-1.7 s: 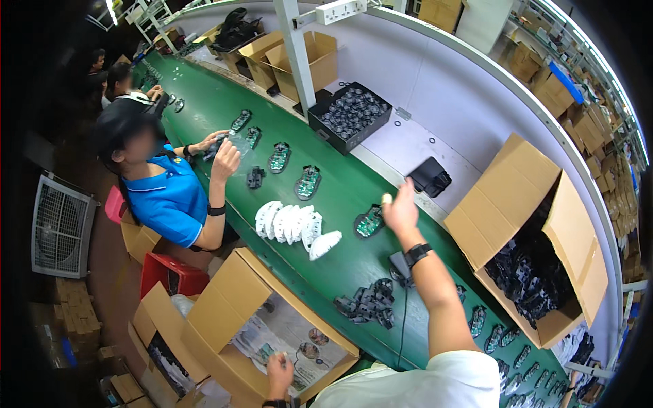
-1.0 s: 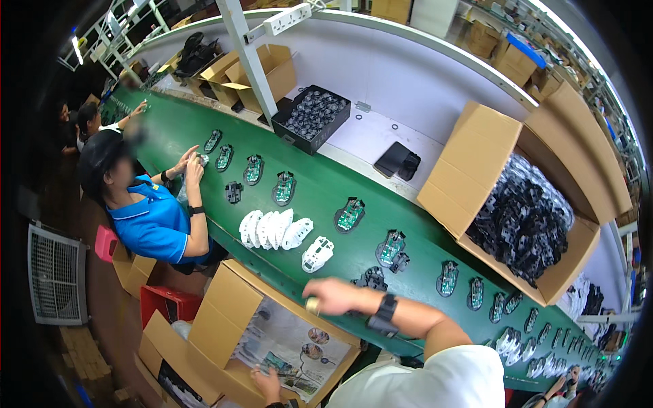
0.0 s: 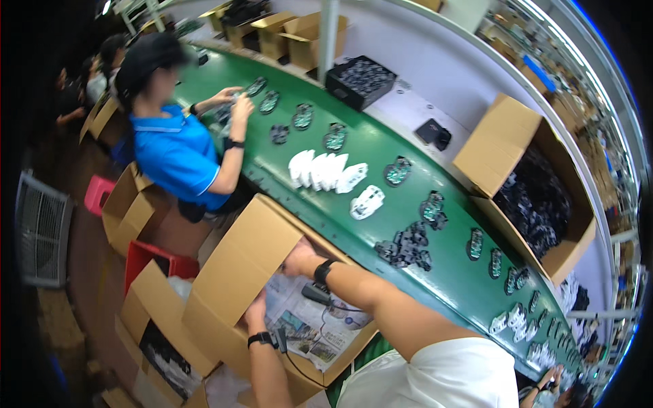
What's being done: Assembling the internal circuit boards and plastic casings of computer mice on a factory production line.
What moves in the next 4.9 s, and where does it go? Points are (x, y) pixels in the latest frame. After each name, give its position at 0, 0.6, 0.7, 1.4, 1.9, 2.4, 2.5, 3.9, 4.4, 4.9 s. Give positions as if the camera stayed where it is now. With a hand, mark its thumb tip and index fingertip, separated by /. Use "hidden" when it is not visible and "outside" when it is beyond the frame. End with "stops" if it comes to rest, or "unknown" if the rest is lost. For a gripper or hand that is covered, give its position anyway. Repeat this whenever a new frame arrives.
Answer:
stack of white mouse shells: hidden hidden hidden (298, 305) (315, 248) (334, 211) (336, 209) (331, 190) stops
white mouse shell: hidden hidden hidden hidden hidden (389, 223) (389, 221) (378, 207) stops
left hand: (263, 286)/(249, 285) (258, 279)/(248, 273) (253, 280)/(243, 277) (288, 327)/(263, 317) (294, 267)/(268, 242) (313, 216)/(293, 188) (321, 218)/(301, 185) (237, 265)/(213, 259) (291, 288)/(273, 276) (381, 261)/(376, 243)
right hand: (284, 267)/(271, 247) (278, 244)/(270, 228) (275, 245)/(265, 231) (335, 295)/(316, 274) (363, 259)/(358, 225) (350, 250)/(363, 216) (344, 246)/(355, 214) (506, 347)/(513, 321) unknown

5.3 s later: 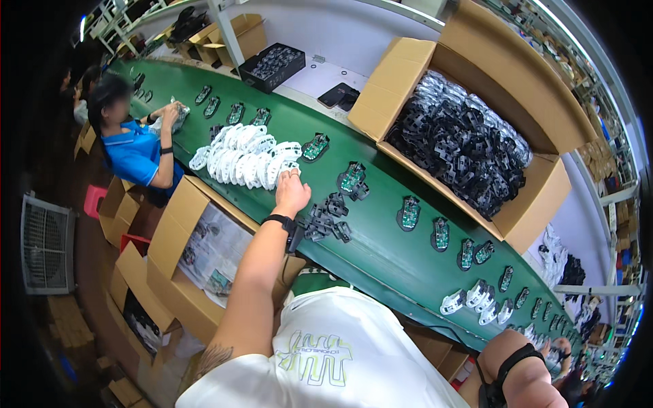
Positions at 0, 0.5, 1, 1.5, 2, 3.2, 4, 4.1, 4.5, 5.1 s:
white mouse shell: (289, 170) (291, 173) (299, 180) (310, 187) (330, 227) (338, 229) (329, 236) (330, 234) (393, 246) (414, 249)
white mouse shell: (287, 152) (287, 152) (287, 152) (287, 152) (287, 152) (287, 152) (287, 152) (287, 152) (287, 152) (324, 154)
black plastic mouse button piece: hidden hidden hidden (360, 225) (373, 244) (356, 233) (346, 243) (340, 242) (407, 241) (424, 244)
black plastic mouse button piece: hidden hidden hidden hidden hidden hidden hidden hidden (369, 196) (373, 220)
left hand: (305, 186)/(296, 171) (301, 185)/(296, 168) (311, 199)/(304, 177) (312, 200)/(303, 178) (331, 226)/(333, 215) (337, 241)/(338, 226) (323, 246)/(325, 237) (327, 238)/(324, 236) (329, 176)/(323, 153) (328, 166)/(315, 146)
right hand: outside outside (420, 265)/(429, 246) (357, 240)/(362, 233) (362, 256)/(379, 238) (329, 257)/(353, 235) (332, 263)/(344, 245) (333, 260)/(339, 246) (410, 253)/(417, 246) (377, 224)/(372, 225)

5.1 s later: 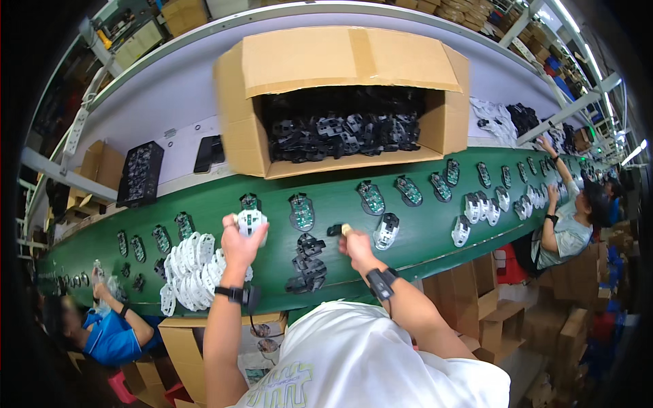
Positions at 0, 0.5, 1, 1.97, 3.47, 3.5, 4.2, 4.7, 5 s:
white mouse shell: (251, 221) (292, 254) (297, 270) (309, 286) (344, 289) stops
white mouse shell: hidden hidden (241, 263) (241, 263) (263, 241) (263, 241) (279, 282) (275, 283) (278, 300)
black plastic mouse button piece: (336, 231) (340, 240) (340, 251) (325, 288) (359, 284) stops
black plastic mouse button piece: hidden hidden hidden hidden (332, 256) (331, 255) (302, 280) (299, 287) (296, 291)
left hand: (263, 225)/(238, 218) (293, 259)/(291, 237) (305, 269)/(298, 254) (323, 276)/(318, 270) (263, 236)/(263, 231) (263, 232)/(264, 229) (289, 279)/(285, 261) (280, 281)/(280, 264) (295, 301)/(286, 277)
right hand: (342, 230)/(338, 233) (340, 255)/(332, 233) (338, 264)/(341, 231) (323, 296)/(323, 270) (343, 268)/(323, 255) (344, 267)/(323, 255) (297, 295)/(297, 261) (294, 301)/(292, 268) (289, 309)/(289, 283)

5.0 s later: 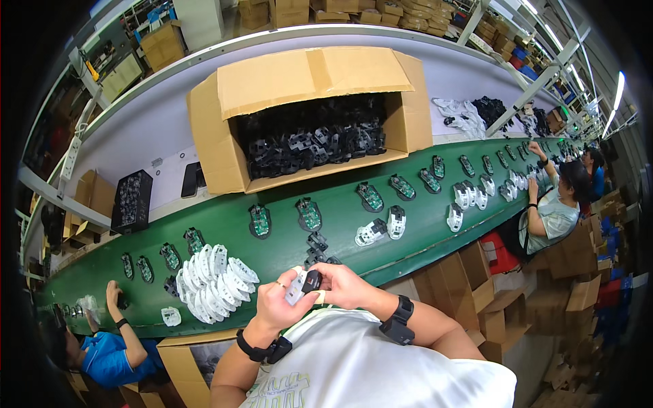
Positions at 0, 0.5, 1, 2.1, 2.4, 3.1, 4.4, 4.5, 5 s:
white mouse shell: (298, 287) (295, 288) (349, 235) (366, 225) stops
white mouse shell: (243, 270) (243, 270) (231, 270) (283, 265) (283, 273) (283, 287) (352, 250) stops
white mouse shell: hidden hidden hidden hidden hidden hidden (227, 288) (228, 285) (225, 275)
black plastic mouse button piece: (312, 280) (300, 286) (350, 222) (367, 214) stops
black plastic mouse button piece: hidden hidden hidden (309, 266) (310, 275) (299, 289) (364, 246) stops
pile of black plastic button pieces: (318, 252) (318, 252) (318, 252) (318, 252) (318, 252) (318, 252) (278, 270) (260, 273) (223, 266)
left hand: (311, 293)/(300, 270) (292, 274)/(292, 283) (260, 284)/(252, 269) (289, 271)/(282, 260) (293, 279)/(286, 263) (290, 288)/(285, 282) (233, 301)/(223, 287) (234, 296)/(226, 285) (225, 279)/(221, 270)
right hand: (307, 301)/(302, 279) (306, 290)/(301, 282) (361, 220)/(359, 223) (307, 279)/(309, 254) (303, 285)/(306, 259) (295, 300)/(300, 279) (293, 292)/(285, 264) (278, 293)/(268, 265) (297, 289)/(291, 278)

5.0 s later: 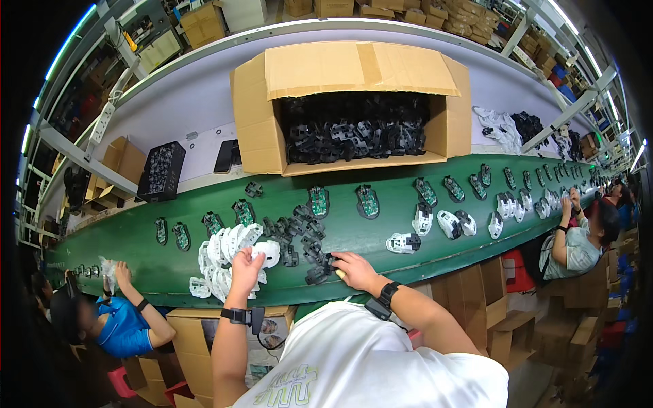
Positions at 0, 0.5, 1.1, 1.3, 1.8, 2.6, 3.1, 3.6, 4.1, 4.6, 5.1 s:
stack of white mouse shells: (221, 274) (221, 274) (221, 274) (221, 274) (221, 274) (221, 274) (221, 274) (221, 274) (223, 275) (191, 278) (181, 283)
white mouse shell: (265, 254) (277, 263) (307, 275) (311, 262) (310, 264) (308, 263) (307, 273) (301, 278) (361, 252) (368, 247) hidden
black plastic mouse button piece: (330, 262) (334, 256) (360, 254) (355, 255) (353, 253) (327, 261) (330, 269) (313, 280) (368, 239) (375, 241) hidden
left hand: (266, 258)/(261, 248) (285, 268)/(269, 254) (307, 273)/(305, 264) (314, 273)/(310, 258) (301, 271)/(290, 252) (298, 274)/(302, 248) (301, 292)/(309, 255) (305, 273)/(303, 273) (275, 287)/(266, 264) (212, 286)/(211, 272) (224, 269)/(205, 261)
right hand: (338, 277)/(333, 265) (339, 264)/(339, 249) (362, 273)/(369, 259) (349, 264)/(360, 251) (357, 266)/(352, 250) (316, 273)/(318, 249) (314, 284)/(315, 269) (319, 286)/(316, 273) (379, 239)/(383, 229) (317, 241)/(314, 223) (272, 205)/(259, 192)

